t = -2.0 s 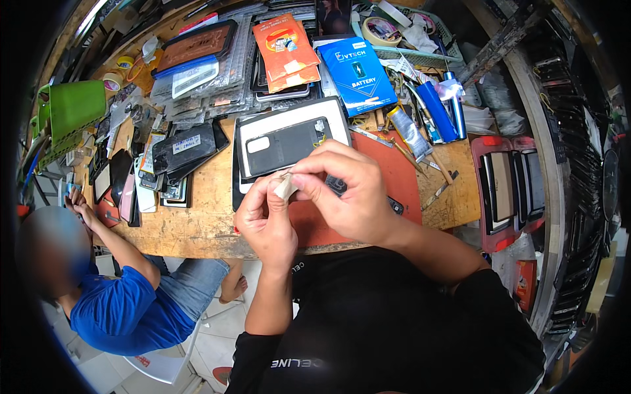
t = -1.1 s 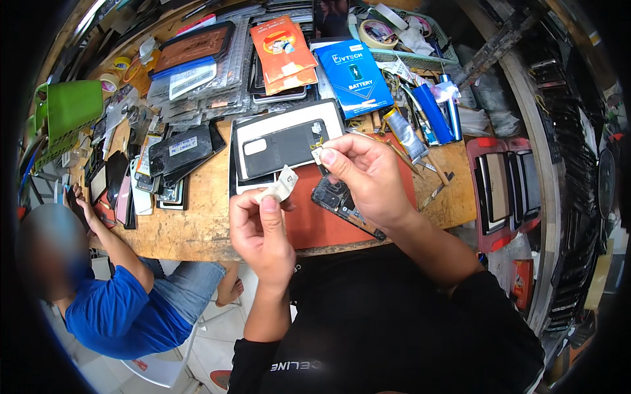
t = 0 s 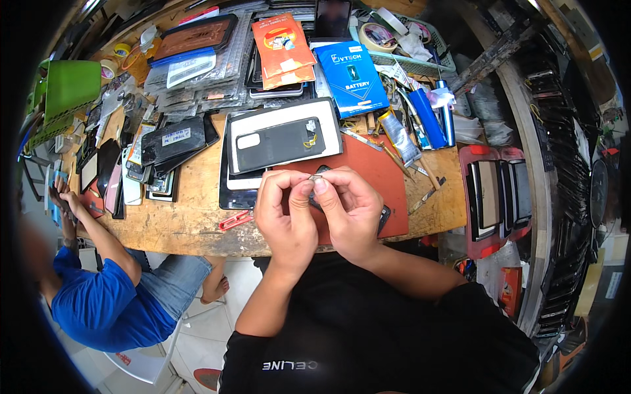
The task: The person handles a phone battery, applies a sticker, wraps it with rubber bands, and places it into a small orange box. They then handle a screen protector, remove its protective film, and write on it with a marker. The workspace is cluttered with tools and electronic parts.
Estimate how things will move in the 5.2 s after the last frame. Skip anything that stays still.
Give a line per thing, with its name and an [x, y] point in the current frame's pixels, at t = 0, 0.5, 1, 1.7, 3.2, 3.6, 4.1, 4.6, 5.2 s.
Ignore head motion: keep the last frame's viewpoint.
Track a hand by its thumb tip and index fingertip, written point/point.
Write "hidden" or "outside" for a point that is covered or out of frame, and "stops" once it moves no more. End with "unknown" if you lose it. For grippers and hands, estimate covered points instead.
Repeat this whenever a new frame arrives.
smartphone with STMAX screen film: [383, 215] [383, 215] [342, 199] [411, 198] [408, 208] [399, 204] [391, 209] [368, 200] [367, 195]
small SIM card tray: [314, 179] [314, 188] [270, 197] [350, 184] [360, 185] [351, 180] [343, 175] [335, 169] [328, 172]
left hand: [304, 175]/[301, 176] [301, 184]/[299, 190] [263, 192]/[266, 199] [341, 180]/[343, 187] [353, 181]/[353, 182] [342, 175]/[343, 179] [342, 175]/[338, 181] [331, 169]/[333, 150] [324, 179]/[324, 132]
right hand: [316, 185]/[313, 181] [313, 197]/[313, 196] [349, 215]/[360, 175] [456, 204]/[385, 197] [459, 221]/[386, 219] [445, 227]/[383, 178] [434, 239]/[379, 176] [421, 222]/[373, 164] [444, 195]/[367, 184]

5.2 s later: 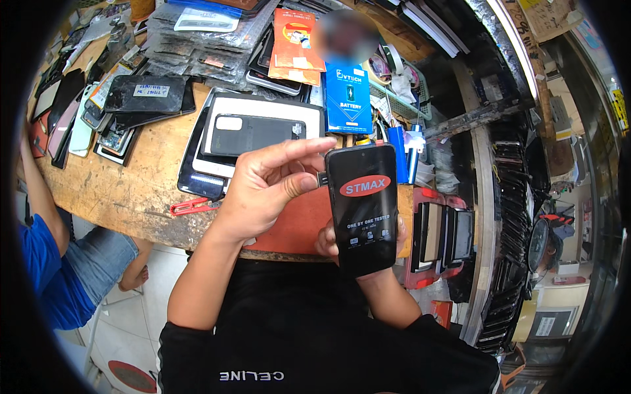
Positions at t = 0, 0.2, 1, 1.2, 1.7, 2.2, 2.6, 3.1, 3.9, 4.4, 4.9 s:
smartphone with STMAX screen film: [364, 210] [355, 215] [304, 220] [309, 227] [309, 227] [295, 229] [294, 230] [304, 233] [292, 222] [292, 225] [289, 218]
dark phone back cover with handwritten label: [257, 134] [257, 134] [265, 138] [264, 117] [300, 169] [299, 225] [297, 226] [309, 230] [295, 219] [295, 223] [290, 216]
strip of white paper tape: hidden [248, 235] [248, 235] [248, 235] [248, 235] hidden hidden hidden [220, 243] hidden hidden
left hand: [318, 186]/[327, 139] [317, 193]/[323, 155] [246, 131]/[249, 113] [244, 103]/[243, 95] [273, 196]/[287, 189] [240, 228]/[245, 214] [253, 230]/[248, 212] [302, 245]/[302, 202] [201, 238]/[202, 226] [133, 204]/[139, 206] [118, 185]/[119, 185]
right hand: [410, 225]/[341, 200] [401, 229]/[331, 208] [310, 245]/[332, 199] [350, 216]/[364, 192] [329, 229]/[343, 188] [320, 267]/[329, 235] [316, 270]/[326, 238] [347, 259]/[356, 243] [295, 272]/[305, 239] [298, 265]/[299, 213] [407, 95]/[410, 90]

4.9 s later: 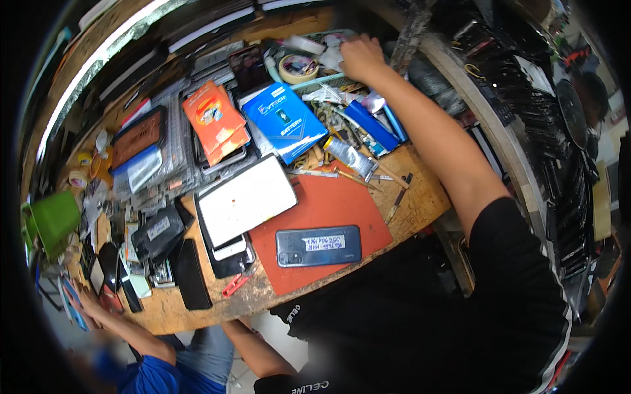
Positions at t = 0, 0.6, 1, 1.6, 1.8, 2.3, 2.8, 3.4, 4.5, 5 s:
small white cleaning wipe: [333, 55] [333, 231] [323, 244] [135, 224] [125, 212] [109, 192] [110, 191] hidden hidden [300, 263]
left hand: [194, 289]/[195, 289] [326, 239]/[321, 227] [325, 255]/[320, 245] [152, 296]/[152, 303] [153, 295]/[158, 299] [154, 296]/[159, 300] [154, 298]/[160, 301] [155, 300]/[159, 303] [367, 294]/[354, 260] [355, 313]/[356, 296]
right hand: [347, 61]/[347, 54] [344, 229]/[332, 223] [334, 254]/[324, 240] [139, 223]/[137, 217] [101, 204]/[104, 197] [109, 188]/[110, 184] [112, 187]/[113, 183] [108, 186]/[107, 185] [293, 252]/[294, 249] [327, 267]/[318, 262]

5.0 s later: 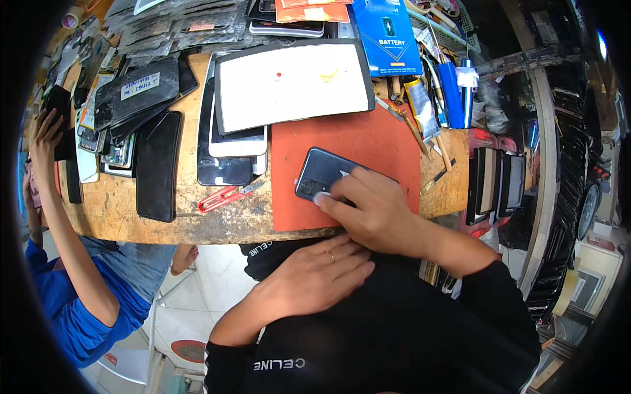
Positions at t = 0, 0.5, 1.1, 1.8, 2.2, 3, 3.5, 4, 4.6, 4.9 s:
smartphone with STMAX screen film: [337, 181] [337, 181] [332, 191] [321, 199] [322, 198] [282, 196] [315, 196] [315, 187] stops
dark phone back cover with handwritten label: [337, 179] [337, 179] [333, 190] [322, 197] [323, 197] [282, 196] [315, 196] [315, 185] stops
small white cleaning wipe: [321, 199] [379, 219] [385, 207] [377, 185] [384, 189] [298, 152] [311, 157] [292, 182] [321, 195] [310, 177]
left hand: [352, 278]/[362, 260] [226, 215]/[231, 200] [345, 243]/[365, 211] [333, 254]/[353, 219] [341, 222]/[346, 175] [319, 262]/[345, 224] [326, 260]/[350, 233] [290, 258]/[297, 245] [269, 234]/[282, 222] [275, 233]/[289, 221]
right hand: [343, 215]/[337, 205] [361, 219]/[369, 220] [387, 221]/[394, 218] [383, 192]/[389, 190] [387, 191]/[392, 191] [326, 176]/[323, 168] [326, 163]/[325, 162] [300, 184]/[306, 184] [333, 210]/[334, 203] [322, 204]/[325, 192]

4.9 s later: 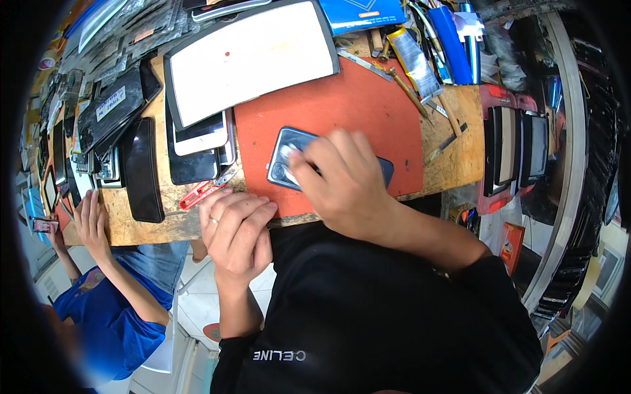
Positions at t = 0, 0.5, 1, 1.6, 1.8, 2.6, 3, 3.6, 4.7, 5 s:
smartphone with STMAX screen film: [308, 161] [308, 161] [310, 167] [361, 159] [361, 159] [302, 166] [299, 170] [285, 164] [375, 155] [320, 158]
dark phone back cover with handwritten label: [308, 159] [308, 159] [310, 165] [361, 158] [361, 158] hidden hidden hidden hidden hidden
small white cleaning wipe: [289, 158] [295, 187] [377, 170] [296, 177] [269, 179] [376, 179] [363, 188] hidden [259, 182] [344, 162]
left hand: [259, 222]/[268, 209] [253, 206]/[267, 190] [329, 229]/[352, 195] [303, 253]/[309, 241] [234, 229]/[232, 212] [331, 217]/[317, 185] [309, 205]/[318, 185] [319, 205]/[325, 189] [331, 222]/[335, 194] [315, 225]/[323, 195]
right hand: [306, 186]/[308, 173] [315, 214]/[323, 212] [385, 180]/[390, 173] [269, 150]/[272, 143] [291, 202]/[298, 197] [386, 184]/[388, 181] [371, 179]/[382, 184] [319, 161]/[320, 152] [270, 189]/[272, 180] [346, 179]/[350, 176]

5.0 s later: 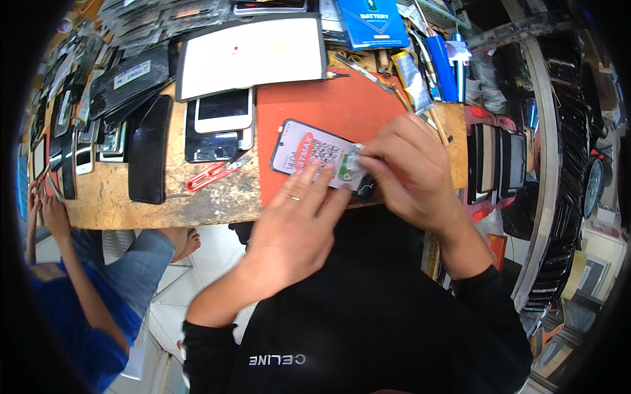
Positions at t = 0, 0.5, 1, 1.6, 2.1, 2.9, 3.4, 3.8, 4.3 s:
smartphone with STMAX screen film: [324, 159] [328, 163] [322, 163] [312, 171] [320, 167] [325, 162] [322, 170] [289, 122] [289, 133]
small white cleaning wipe: [355, 154] [266, 179] [293, 185] [368, 183] [274, 145] hidden hidden hidden hidden
left hand: [317, 221]/[327, 191] [301, 138]/[306, 122] [295, 137]/[304, 121] [327, 220]/[343, 188] [339, 218]/[348, 193] [266, 190]/[269, 174] [283, 177]/[253, 130] [221, 126]/[296, 86] [225, 136]/[296, 101]
right hand: [355, 171]/[361, 165] [292, 186]/[299, 186] [315, 191]/[316, 188] [379, 173]/[380, 169] [294, 151]/[296, 149] [413, 115]/[417, 77] [353, 202]/[364, 134] [347, 206]/[359, 138] [359, 188]/[365, 179]

